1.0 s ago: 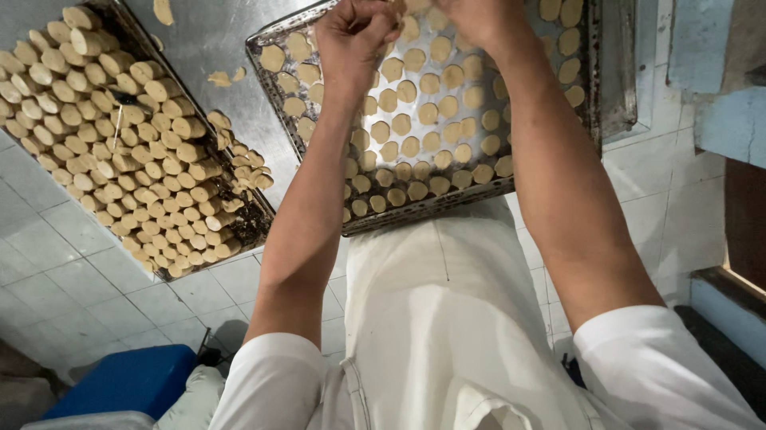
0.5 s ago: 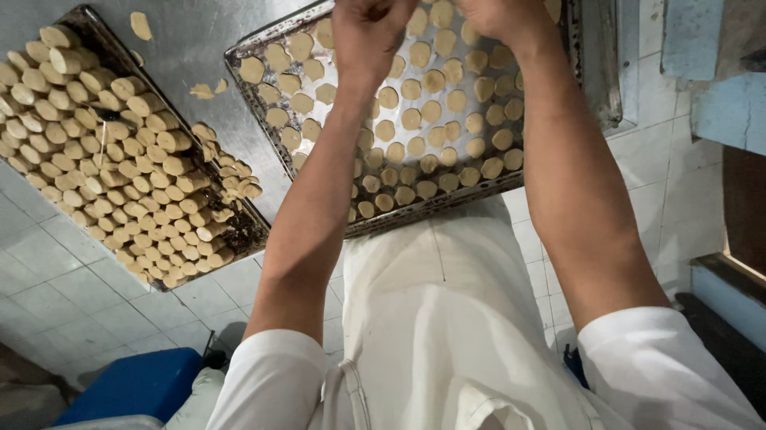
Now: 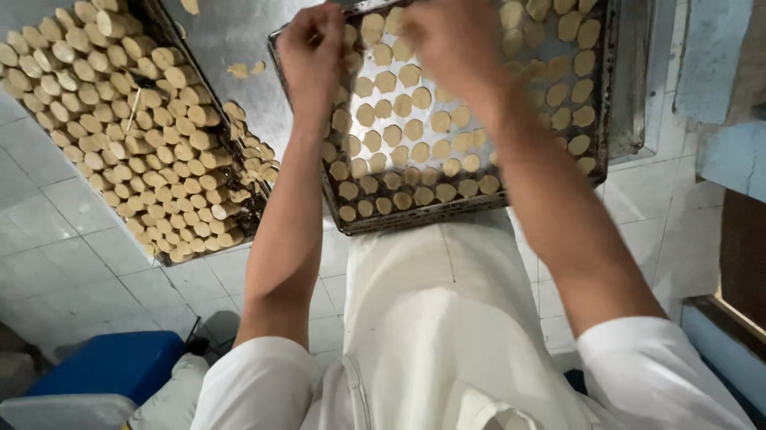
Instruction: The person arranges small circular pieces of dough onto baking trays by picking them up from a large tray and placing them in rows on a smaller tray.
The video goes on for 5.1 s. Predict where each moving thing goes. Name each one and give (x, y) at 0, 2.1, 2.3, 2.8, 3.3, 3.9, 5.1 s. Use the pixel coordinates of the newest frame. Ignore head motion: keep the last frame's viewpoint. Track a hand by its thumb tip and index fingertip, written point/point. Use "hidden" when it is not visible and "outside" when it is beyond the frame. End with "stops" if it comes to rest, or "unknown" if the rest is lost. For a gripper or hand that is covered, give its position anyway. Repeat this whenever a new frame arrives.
metal baking tray filled with dough rounds: (448, 110) (440, 110) (447, 94) (480, 51) (469, 62) outside hidden
left hand: (341, 20)/(344, 21) (260, 57)/(252, 40) (279, 62)/(269, 54) (315, 126)/(322, 133) (325, 140)/(327, 140) (221, 117)/(212, 98) unknown
right hand: (409, 30)/(414, 25) outside (592, 34)/(597, 35) (622, 81)/(632, 82) (619, 126)/(614, 109) outside (496, 166)/(501, 153)

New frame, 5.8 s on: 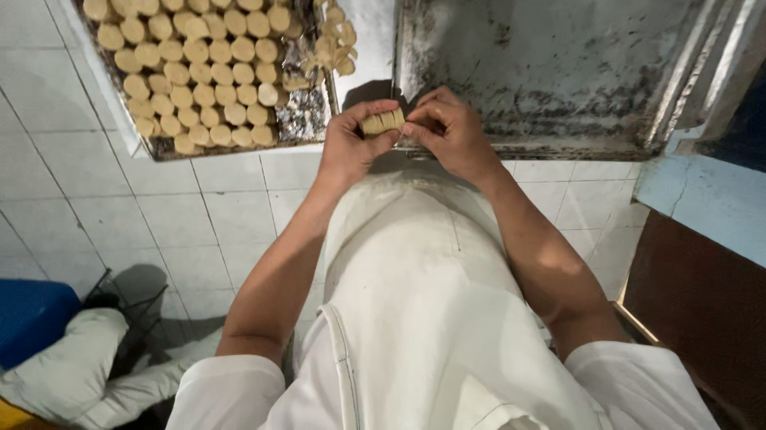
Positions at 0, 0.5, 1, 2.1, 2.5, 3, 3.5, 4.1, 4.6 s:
small stack of dough slices: (382, 122) (377, 139) (387, 147) (410, 138) (406, 135) (418, 133) (421, 132) (428, 130) (441, 126)
round dough slice: hidden (426, 132) (430, 138) hidden hidden (444, 133) stops
left hand: (400, 132)/(395, 105) (398, 144)/(394, 129) (405, 149)/(407, 146) (424, 149)/(424, 129) (421, 146)/(422, 125) (427, 145)/(431, 126) (431, 146)/(436, 124) (437, 139)/(435, 119) (442, 139)/(444, 136)
right hand: (405, 130)/(410, 124) (430, 130)/(437, 129) (414, 145)/(420, 146) (433, 143)/(441, 139) (441, 133)/(458, 136) (438, 142)/(447, 138) (444, 136)/(453, 134) (448, 141)/(458, 138) (465, 133)/(475, 139)

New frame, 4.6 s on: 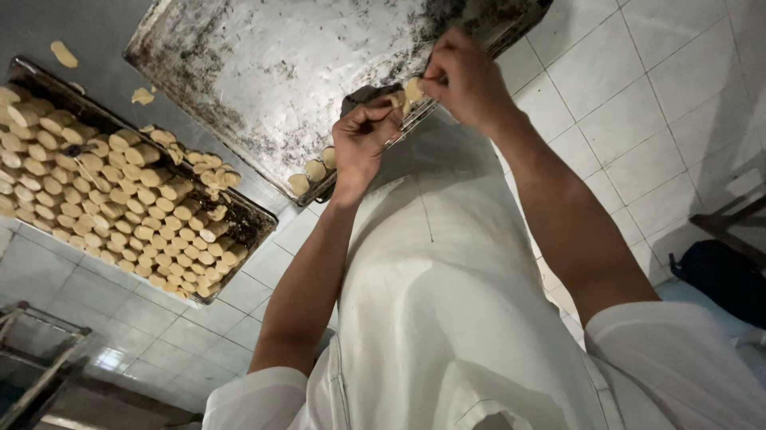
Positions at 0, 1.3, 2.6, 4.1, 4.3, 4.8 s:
small stack of dough slices: (385, 106) (381, 114) (402, 63) (421, 48) stops
left hand: (396, 115)/(395, 111) (388, 116)/(389, 105) (409, 79)/(403, 50) (429, 61)/(425, 35) stops
right hand: (417, 88)/(433, 83) (401, 99)/(402, 92) (420, 74)/(426, 60) (438, 47)/(449, 35) (435, 42)/(444, 38) outside

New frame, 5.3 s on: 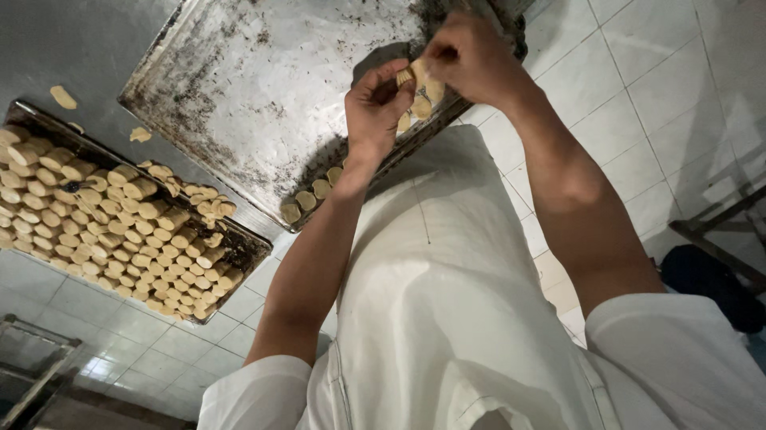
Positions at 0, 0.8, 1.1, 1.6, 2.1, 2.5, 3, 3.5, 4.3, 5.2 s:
small stack of dough slices: (405, 76) (394, 93) (386, 101) (384, 100) hidden hidden hidden hidden hidden hidden
small stack of dough slices: hidden hidden hidden hidden hidden hidden hidden hidden (325, 100) (387, 107)
left hand: (413, 86)/(407, 63) (397, 103)/(383, 84) (388, 110)/(382, 108) (386, 111)/(384, 107) (370, 114)/(370, 112) (382, 104)/(389, 83) (327, 93)/(346, 92) (226, 85)/(224, 80) (342, 102)/(328, 84) (406, 106)/(396, 90)
right hand: (425, 67)/(435, 61) (404, 92)/(417, 78) (395, 105)/(405, 94) (404, 92)/(425, 81) (382, 86)/(396, 79) (416, 49)/(424, 38) (361, 158)/(344, 134) (403, 122)/(396, 104) (431, 53)/(431, 41) (409, 96)/(413, 84)

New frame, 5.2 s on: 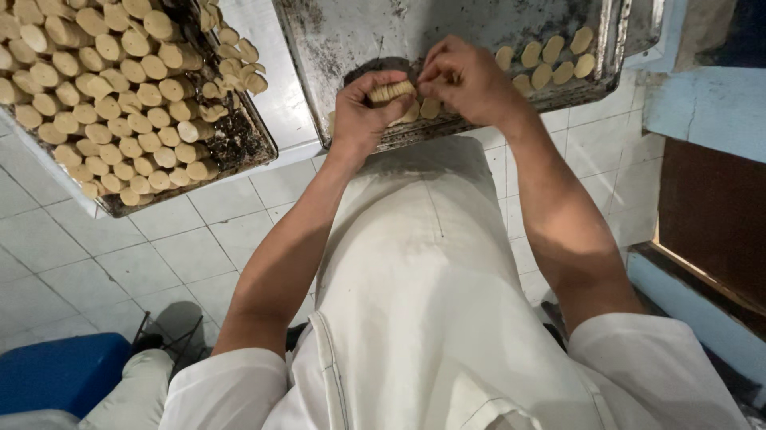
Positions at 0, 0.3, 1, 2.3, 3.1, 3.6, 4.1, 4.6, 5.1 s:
small stack of dough slices: (390, 91) (386, 91) (378, 98) (369, 100) (366, 96) (346, 104) (345, 97) (345, 94) (334, 96)
left hand: (409, 100)/(405, 80) (404, 96)/(399, 78) (397, 103)/(392, 83) (386, 99)/(383, 84) (383, 98)/(379, 82) (361, 103)/(356, 84) (359, 100)/(353, 82) (362, 100)/(353, 76) (351, 98)/(343, 74)
right hand: (419, 91)/(425, 83) (419, 88)/(425, 83) (432, 68)/(439, 64) (392, 95)/(399, 87) (393, 84)/(399, 76) (375, 86)/(390, 77) (388, 57)/(395, 43) (375, 91)/(386, 79) (375, 77)/(377, 74)

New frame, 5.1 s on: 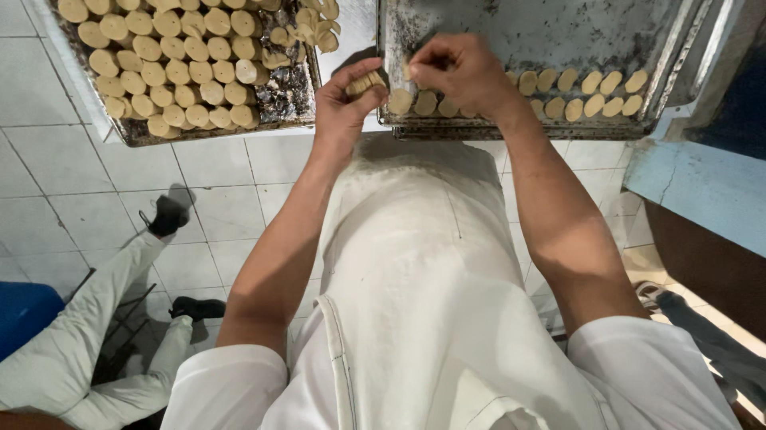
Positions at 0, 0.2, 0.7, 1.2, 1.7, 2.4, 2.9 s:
small stack of dough slices: (365, 84) (357, 82) (350, 74) (363, 65) (393, 65) (425, 63) (412, 60)
round dough slice: (407, 72) (396, 77) (398, 88) stops
left hand: (382, 89)/(379, 64) (374, 86)/(360, 56) (366, 72)/(357, 69) (374, 66)/(368, 68) (396, 70)/(395, 70) (437, 57)/(437, 54) (421, 75)/(418, 45)
right hand: (411, 73)/(413, 72) (398, 78)/(412, 72) (372, 68)/(377, 60) (402, 57)/(416, 55) (417, 63)/(423, 64) (493, 46)/(482, 50) (447, 46)/(442, 48)

